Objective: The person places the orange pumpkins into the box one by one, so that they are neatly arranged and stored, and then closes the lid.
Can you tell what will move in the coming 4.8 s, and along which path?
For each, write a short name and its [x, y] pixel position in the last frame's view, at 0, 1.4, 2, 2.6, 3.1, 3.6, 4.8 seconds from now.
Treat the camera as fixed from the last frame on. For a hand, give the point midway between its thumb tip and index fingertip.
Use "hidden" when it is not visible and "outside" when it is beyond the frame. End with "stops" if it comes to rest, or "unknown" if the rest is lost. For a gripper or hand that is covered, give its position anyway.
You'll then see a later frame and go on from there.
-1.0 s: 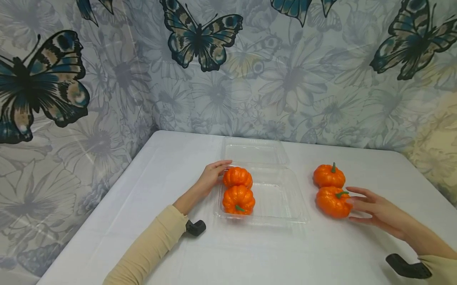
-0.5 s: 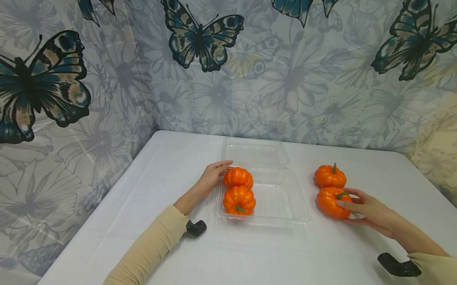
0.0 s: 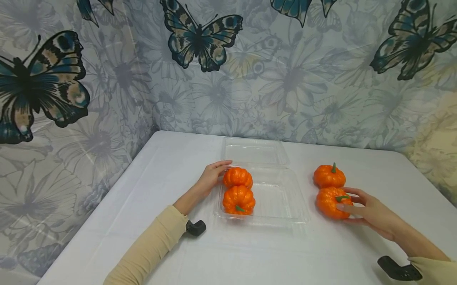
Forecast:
small orange pumpkin: [333, 203] [325, 175] [313, 171] [298, 168] [289, 169] [281, 172] [269, 180]
right hand: [349, 198] [341, 170] [326, 166] [311, 164] [300, 166] [292, 169] [278, 178]

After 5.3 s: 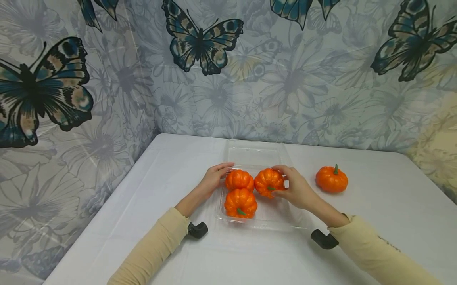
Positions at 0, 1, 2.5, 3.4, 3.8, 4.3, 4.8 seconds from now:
right hand: [280, 182] [280, 183] [284, 181] [290, 169] [301, 159] [315, 152] [335, 151]

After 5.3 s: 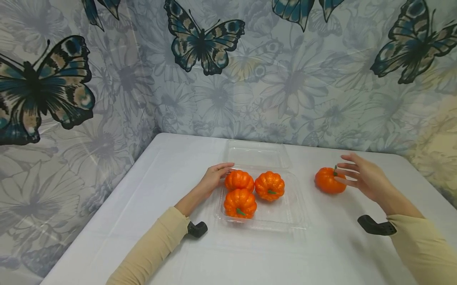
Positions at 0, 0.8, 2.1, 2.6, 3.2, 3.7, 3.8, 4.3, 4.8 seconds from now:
small orange pumpkin: [331, 180] [331, 180] [331, 181] [331, 181] [331, 180] [333, 176] [333, 175] [330, 173] [325, 171]
right hand: [349, 155] [357, 165] [344, 177] [344, 178] [345, 177] [348, 173] [348, 173] [345, 169] [341, 167]

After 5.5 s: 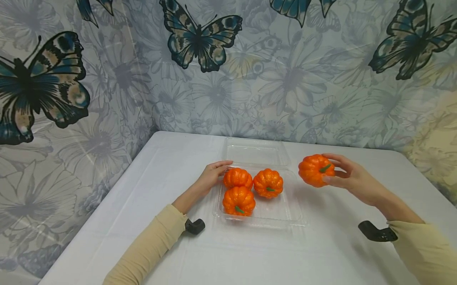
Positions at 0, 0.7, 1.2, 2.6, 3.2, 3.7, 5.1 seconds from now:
small orange pumpkin: [316, 170] [305, 174] [296, 181] [277, 201] [276, 202] [274, 204] [273, 205]
right hand: [329, 166] [317, 171] [308, 177] [288, 199] [285, 201] [282, 204] [293, 179]

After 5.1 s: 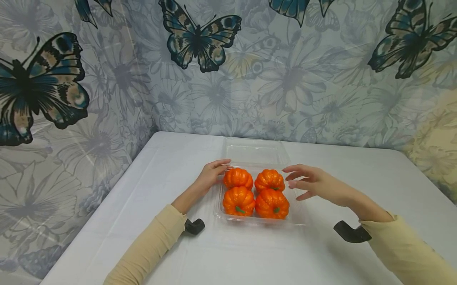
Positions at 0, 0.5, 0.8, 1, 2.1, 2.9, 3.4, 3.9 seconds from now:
right hand: [293, 179] [310, 156] [305, 162] [299, 164] [298, 168] [302, 173] [305, 175] [310, 197]

